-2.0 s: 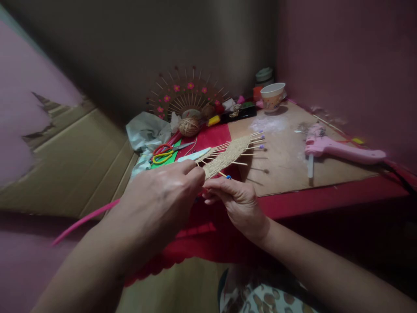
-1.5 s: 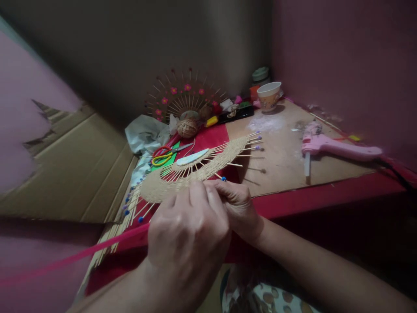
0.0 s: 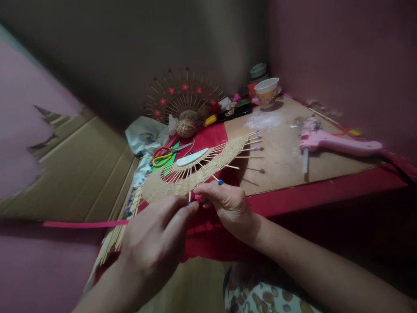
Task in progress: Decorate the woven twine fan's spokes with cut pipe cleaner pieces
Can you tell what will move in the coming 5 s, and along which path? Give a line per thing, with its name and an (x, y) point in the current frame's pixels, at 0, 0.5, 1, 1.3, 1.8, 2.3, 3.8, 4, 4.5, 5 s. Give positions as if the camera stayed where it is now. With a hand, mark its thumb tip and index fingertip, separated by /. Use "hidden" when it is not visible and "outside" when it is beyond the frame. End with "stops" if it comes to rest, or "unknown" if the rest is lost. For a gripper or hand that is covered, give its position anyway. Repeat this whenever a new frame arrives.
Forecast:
long pink pipe cleaner: (114, 223) (86, 204) (107, 250) (106, 271) (98, 238) (129, 222) (213, 105) (262, 117) (256, 123) (252, 124)
scissors with red and yellow handles: (167, 155) (167, 155) (167, 155) (167, 155) (167, 155) (167, 155) (158, 151) (151, 157) (186, 192) (196, 193)
left hand: (186, 215)/(200, 206) (182, 196)/(184, 205) (203, 206)/(198, 215) (198, 223)/(202, 208) (188, 205)/(188, 205) (201, 197)/(198, 204) (160, 154)/(158, 153) (155, 161)/(152, 163) (180, 192)/(176, 194) (192, 193)/(187, 195)
right hand: (206, 195)/(192, 193) (207, 199)/(187, 197) (203, 199)/(190, 196) (203, 201)/(188, 197) (210, 201)/(192, 198) (208, 207)/(203, 199) (224, 184)/(230, 192) (228, 184)/(235, 193) (231, 178)/(238, 188) (231, 176)/(237, 184)

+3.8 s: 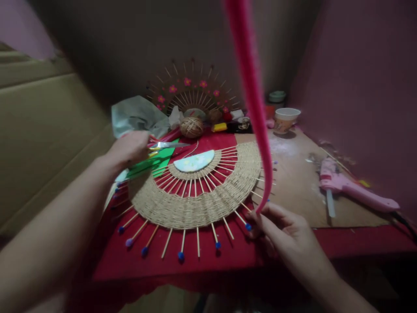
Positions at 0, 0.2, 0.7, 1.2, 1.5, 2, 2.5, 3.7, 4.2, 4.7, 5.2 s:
long pink pipe cleaner: (257, 117) (322, 150) (314, 155) (311, 155) (306, 156) (298, 159) (293, 166) (276, 139) (206, 183) (132, 170) (109, 257)
scissors with red and yellow handles: (158, 145) (153, 152) (198, 208) (209, 211) (213, 213) (216, 218) (206, 204) (148, 155) (149, 161) stops
left hand: (156, 149)/(153, 147) (153, 158)/(146, 158) (183, 208)/(177, 209) (198, 212)/(191, 214) (204, 216)/(196, 217) (206, 218)/(198, 219) (202, 205)/(188, 203) (154, 159)/(141, 165) (221, 223)/(221, 221) (225, 238)/(227, 239) (215, 240)/(219, 240)
right hand: (252, 214)/(251, 221) (256, 213)/(258, 225) (261, 207)/(264, 219) (263, 206)/(264, 215) (263, 207)/(263, 215) (262, 208)/(263, 218) (267, 206)/(267, 214) (266, 221)/(264, 217) (249, 236)/(247, 229) (238, 253)/(233, 245) (239, 254)/(229, 251)

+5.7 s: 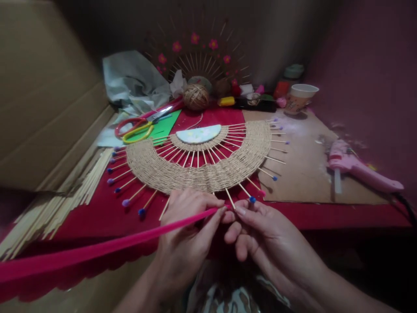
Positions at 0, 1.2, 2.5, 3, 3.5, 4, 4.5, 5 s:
long pink pipe cleaner: (121, 244) (141, 248) (154, 249) (157, 252) (159, 252) (167, 257) (158, 265) (157, 256)
left hand: (222, 209)/(226, 209) (224, 208)/(224, 218) (229, 210)/(232, 219) (229, 210)/(232, 222) (230, 210)/(236, 218) (232, 214)/(235, 223) (233, 220)/(234, 230) (236, 218)/(236, 227)
right hand: (234, 206)/(234, 214) (237, 205)/(239, 194) (238, 198)/(242, 196) (237, 197)/(240, 193) (237, 196)/(240, 193) (239, 196)/(239, 196) (233, 202)/(237, 203) (244, 204)/(243, 200)

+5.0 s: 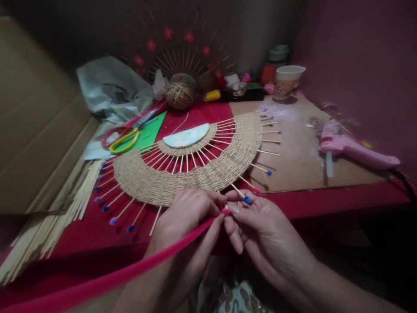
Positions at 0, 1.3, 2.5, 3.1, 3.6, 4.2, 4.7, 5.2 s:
long pink pipe cleaner: (137, 270) (342, 134) (307, 197) (303, 191) (313, 190) (341, 199) (243, 231) (220, 249)
left hand: (221, 218)/(221, 227) (226, 216)/(236, 211) (237, 219)/(239, 209) (238, 207)/(243, 205) (243, 202)/(245, 204) (242, 197)/(248, 197) (244, 198)/(251, 196) (244, 194)/(252, 191)
right hand: (229, 203)/(229, 198) (232, 206)/(241, 210) (241, 200)/(243, 202) (244, 196)/(248, 192) (252, 193)/(255, 190) (261, 200)/(252, 194) (247, 197)/(247, 207) (244, 191)/(248, 208)

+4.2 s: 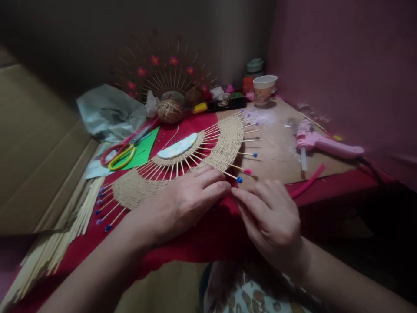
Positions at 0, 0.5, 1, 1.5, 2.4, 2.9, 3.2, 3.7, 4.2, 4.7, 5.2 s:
long pink pipe cleaner: (301, 189) (226, 227) (206, 245) (221, 214) (155, 116) (132, 215) (166, 120) (187, 243) (163, 222) (263, 117) (231, 143)
left hand: (222, 196)/(230, 196) (225, 197)/(233, 196) (226, 194)/(234, 191) (213, 249)/(220, 228) (223, 178)/(232, 172) (226, 194)/(229, 199) (229, 194)/(231, 203) (233, 197)/(229, 203) (231, 191)/(229, 201) (227, 190)/(226, 200) (227, 192)/(228, 198)
right hand: (239, 197)/(232, 193) (229, 196)/(228, 205) (225, 191)/(231, 206) (225, 191)/(228, 204) (225, 191)/(231, 205) (228, 191)/(231, 203) (229, 191)/(231, 203) (228, 193)/(233, 205) (230, 197)/(231, 206) (226, 200)/(230, 209) (228, 185)/(229, 210)

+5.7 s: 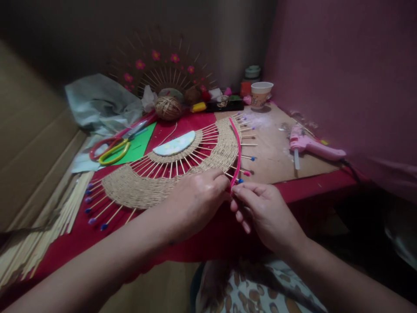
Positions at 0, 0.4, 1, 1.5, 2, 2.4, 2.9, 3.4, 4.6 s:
long pink pipe cleaner: (239, 155) (252, 156) (279, 140) (292, 138) (288, 173) (288, 195) (255, 229) (260, 255) (203, 256)
left hand: (229, 191)/(225, 193) (231, 191)/(224, 198) (232, 192)/(226, 197) (233, 192)/(227, 197) (230, 189)/(229, 191) (232, 190)/(233, 195) (232, 188)/(232, 196) (230, 188)/(227, 194) (231, 196)/(224, 203)
right hand: (230, 187)/(232, 203) (255, 177)/(241, 170) (244, 171)/(241, 176) (250, 173)/(248, 176) (256, 199)/(243, 189) (242, 211)/(225, 201) (241, 201)/(235, 198) (228, 189)/(228, 194) (226, 194)/(228, 198)

